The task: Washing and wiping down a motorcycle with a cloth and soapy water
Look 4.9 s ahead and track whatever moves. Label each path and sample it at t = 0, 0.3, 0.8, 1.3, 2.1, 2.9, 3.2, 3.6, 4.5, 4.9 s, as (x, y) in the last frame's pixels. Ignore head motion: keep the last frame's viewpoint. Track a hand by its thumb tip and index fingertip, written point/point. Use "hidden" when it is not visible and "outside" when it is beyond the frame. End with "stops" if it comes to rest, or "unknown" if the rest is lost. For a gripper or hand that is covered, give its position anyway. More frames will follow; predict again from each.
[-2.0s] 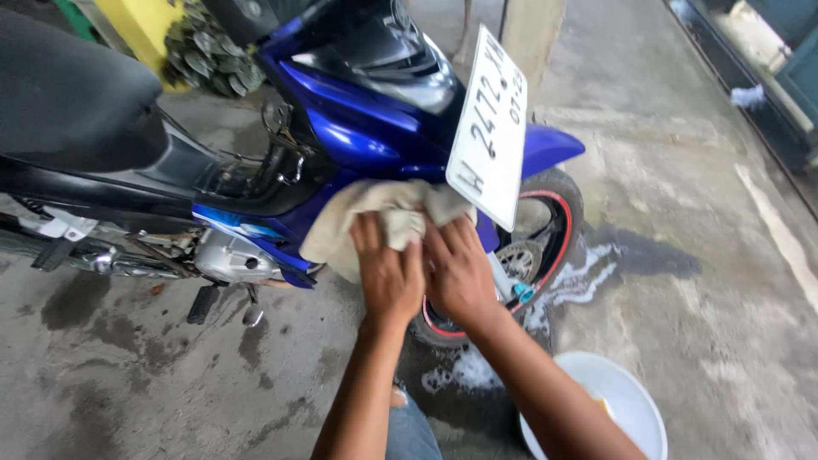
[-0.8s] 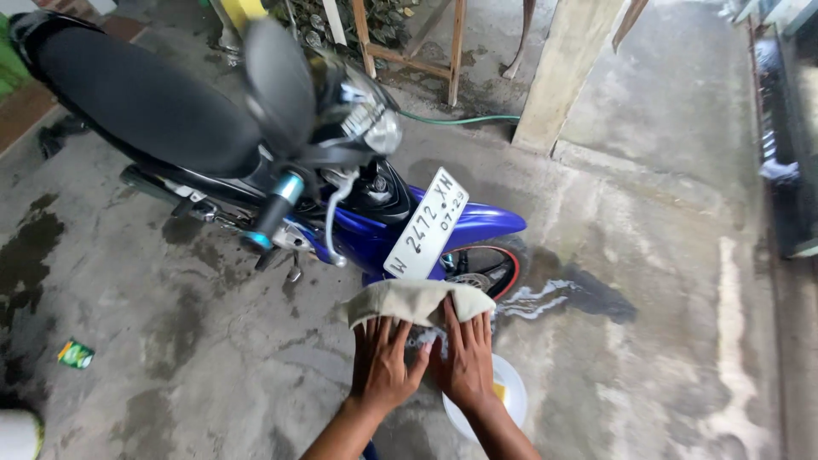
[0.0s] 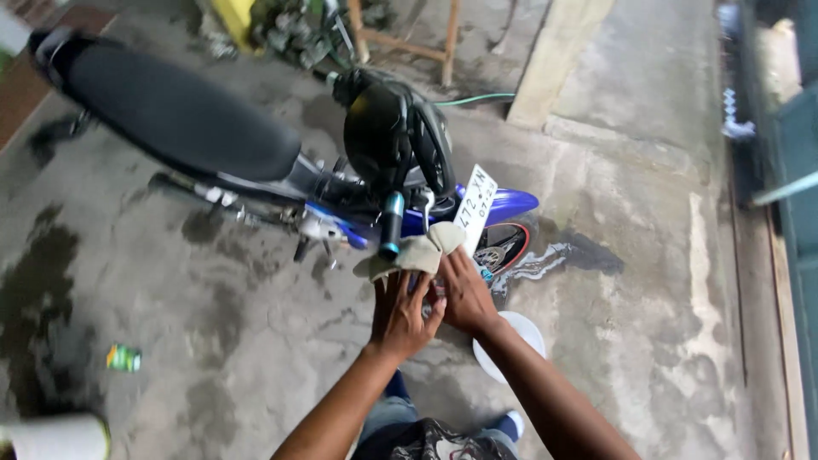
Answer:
beige chamois cloth: (415, 253) (412, 265) (397, 276) (369, 264) (391, 207) (382, 203) (372, 201) (372, 190) (381, 104) (397, 102)
left hand: (444, 303)/(433, 271) (428, 312)/(429, 278) (409, 328)/(411, 288) (359, 309)/(368, 287) (389, 253)/(402, 225) (390, 225)/(405, 208) (378, 226)/(398, 206) (344, 223)/(369, 199) (359, 128)/(382, 111) (372, 140)/(394, 115)
right hand: (441, 285)/(431, 246) (427, 313)/(433, 263) (407, 318)/(409, 277) (371, 312)/(381, 273) (396, 256)/(409, 230) (382, 251)/(411, 221) (401, 226)/(418, 214) (353, 222)/(382, 194) (349, 116)/(389, 105) (361, 112)/(405, 99)

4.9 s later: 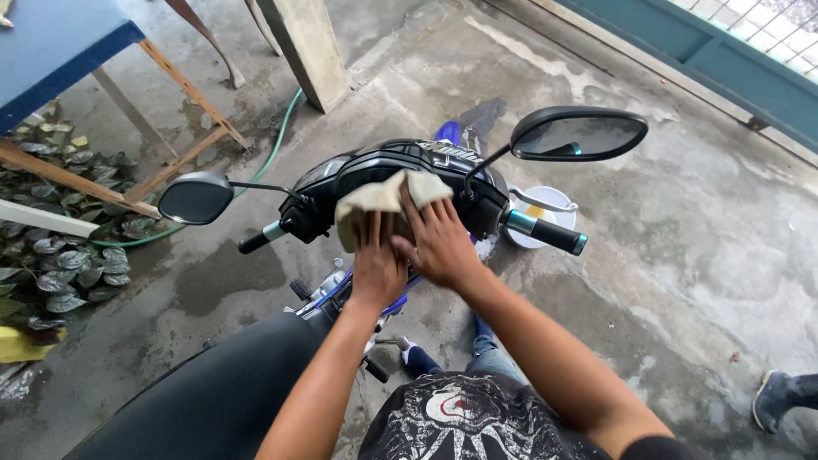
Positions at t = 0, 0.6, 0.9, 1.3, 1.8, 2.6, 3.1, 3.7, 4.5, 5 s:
beige chamois cloth: (390, 198) (400, 193) (398, 181) (408, 190) (415, 175) (402, 178) (386, 167) (395, 189) (401, 189) (402, 199)
left hand: (402, 248)/(396, 211) (412, 247)/(404, 210) (419, 224)/(429, 199) (430, 231)/(422, 197) (437, 209)/(421, 186) (432, 222)/(419, 184) (424, 216)/(414, 173) (411, 249)/(404, 206) (411, 233)/(407, 197) (408, 247)/(404, 211)
right hand: (388, 242)/(401, 187) (399, 242)/(415, 185) (399, 225)/(418, 177) (407, 238)/(421, 182) (420, 226)/(434, 169) (415, 241)/(423, 175) (386, 214)/(407, 160) (381, 232)/(394, 183) (393, 222)/(412, 180) (388, 241)/(409, 196)

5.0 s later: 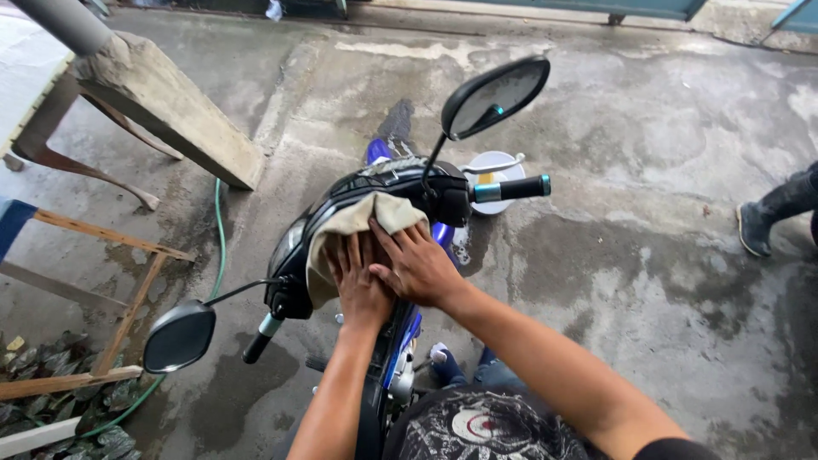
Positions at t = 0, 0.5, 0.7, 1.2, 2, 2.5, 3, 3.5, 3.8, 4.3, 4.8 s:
beige chamois cloth: (363, 222) (356, 213) (354, 210) (358, 210) (348, 198) (338, 196) (334, 202) (327, 203) (336, 205) (347, 218) (338, 196)
left hand: (390, 264)/(370, 232) (386, 252)/(363, 222) (389, 251)/(362, 220) (390, 250)/(374, 216) (387, 233)/(365, 204) (378, 233)/(360, 202) (387, 232)/(355, 198) (366, 224)/(343, 192) (383, 227)/(350, 198) (384, 218)/(350, 197) (377, 214)/(350, 188)
right hand: (370, 270)/(369, 217) (359, 259)/(358, 208) (363, 260)/(360, 208) (371, 258)/(371, 209) (362, 240)/(359, 196) (355, 245)/(351, 194) (356, 239)/(348, 189) (347, 227)/(339, 180) (359, 252)/(349, 194) (367, 245)/(351, 190) (361, 231)/(353, 176)

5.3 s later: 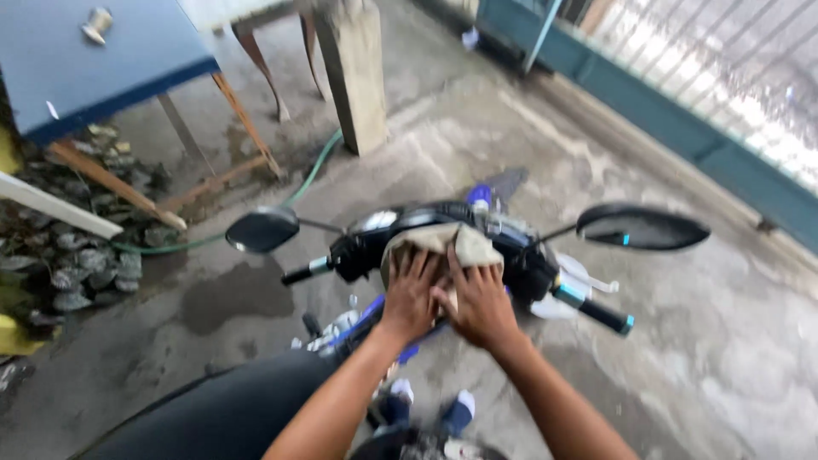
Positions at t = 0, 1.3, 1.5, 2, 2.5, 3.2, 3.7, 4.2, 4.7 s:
beige chamois cloth: (440, 248) (440, 263) (436, 235) (433, 253) (436, 256) (440, 266) (447, 249) (439, 251) (441, 258)
left hand: (449, 290)/(444, 253) (441, 309)/(443, 268) (436, 273)/(439, 237) (436, 297)/(437, 263) (445, 306)/(442, 267) (450, 310)/(445, 270) (459, 285)/(449, 248) (446, 281)/(436, 250) (447, 289)/(436, 260)
right hand: (428, 295)/(448, 245) (432, 307)/(447, 262) (432, 266)/(450, 224) (431, 295)/(447, 254) (429, 308)/(447, 259) (437, 317)/(449, 271) (438, 295)/(455, 249) (437, 289)/(446, 249) (436, 299)/(446, 257)

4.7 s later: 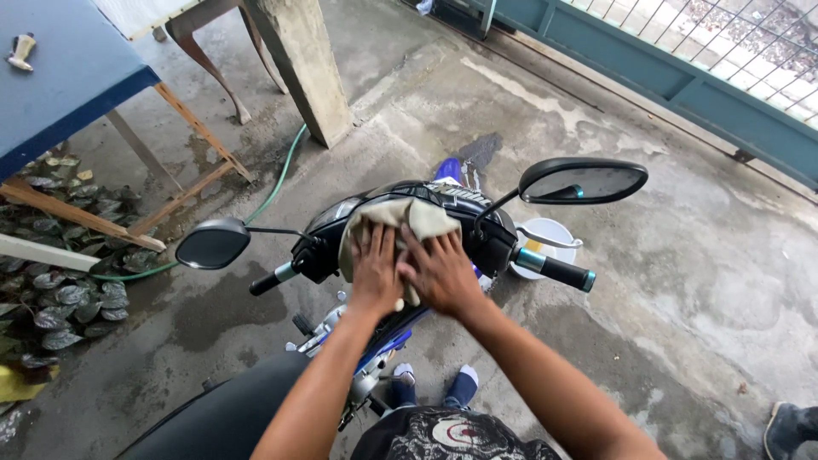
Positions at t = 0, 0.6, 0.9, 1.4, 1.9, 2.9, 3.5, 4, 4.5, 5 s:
beige chamois cloth: (397, 224) (399, 236) (385, 209) (378, 207) (386, 218) (389, 218) (385, 199) (396, 202) (399, 212) (402, 222)
left hand: (411, 255)/(397, 226) (411, 280)/(401, 241) (403, 241)/(387, 207) (396, 240)/(384, 206) (398, 251)/(387, 225) (399, 251)/(392, 221) (398, 227)/(388, 202) (403, 226)/(394, 205) (406, 239)/(398, 215) (408, 252)/(402, 227)
right hand: (394, 266)/(400, 222) (392, 287)/(401, 241) (386, 247)/(392, 205) (375, 241)/(382, 199) (384, 257)/(388, 216) (389, 260)/(392, 212) (387, 240)/(392, 195) (394, 238)/(401, 198) (397, 252)/(407, 209) (403, 260)/(415, 220)

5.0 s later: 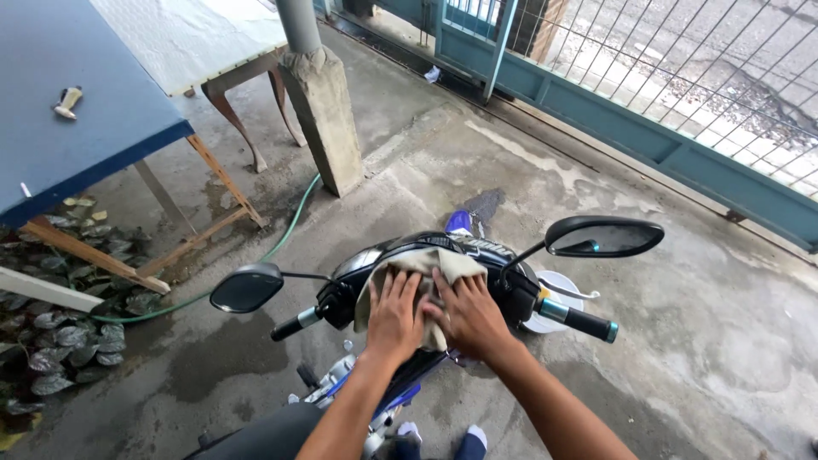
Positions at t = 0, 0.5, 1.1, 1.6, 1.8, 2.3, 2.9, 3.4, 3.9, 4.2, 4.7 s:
beige chamois cloth: (421, 270) (414, 259) (418, 261) (423, 275) (416, 263) (424, 284) (419, 302) (355, 419) outside outside outside
left hand: (426, 299)/(419, 274) (418, 291)/(414, 261) (423, 299)/(420, 265) (427, 305)/(424, 274) (429, 287)/(421, 255) (428, 322)/(421, 284) (421, 342)/(389, 312) (395, 437)/(340, 443) outside outside outside
right hand: (423, 308)/(433, 268) (419, 295)/(430, 254) (422, 298)/(435, 256) (422, 316)/(439, 269) (421, 293)/(435, 251) (423, 336)/(436, 287) (434, 346)/(425, 298) (403, 429)/(367, 403) outside outside outside

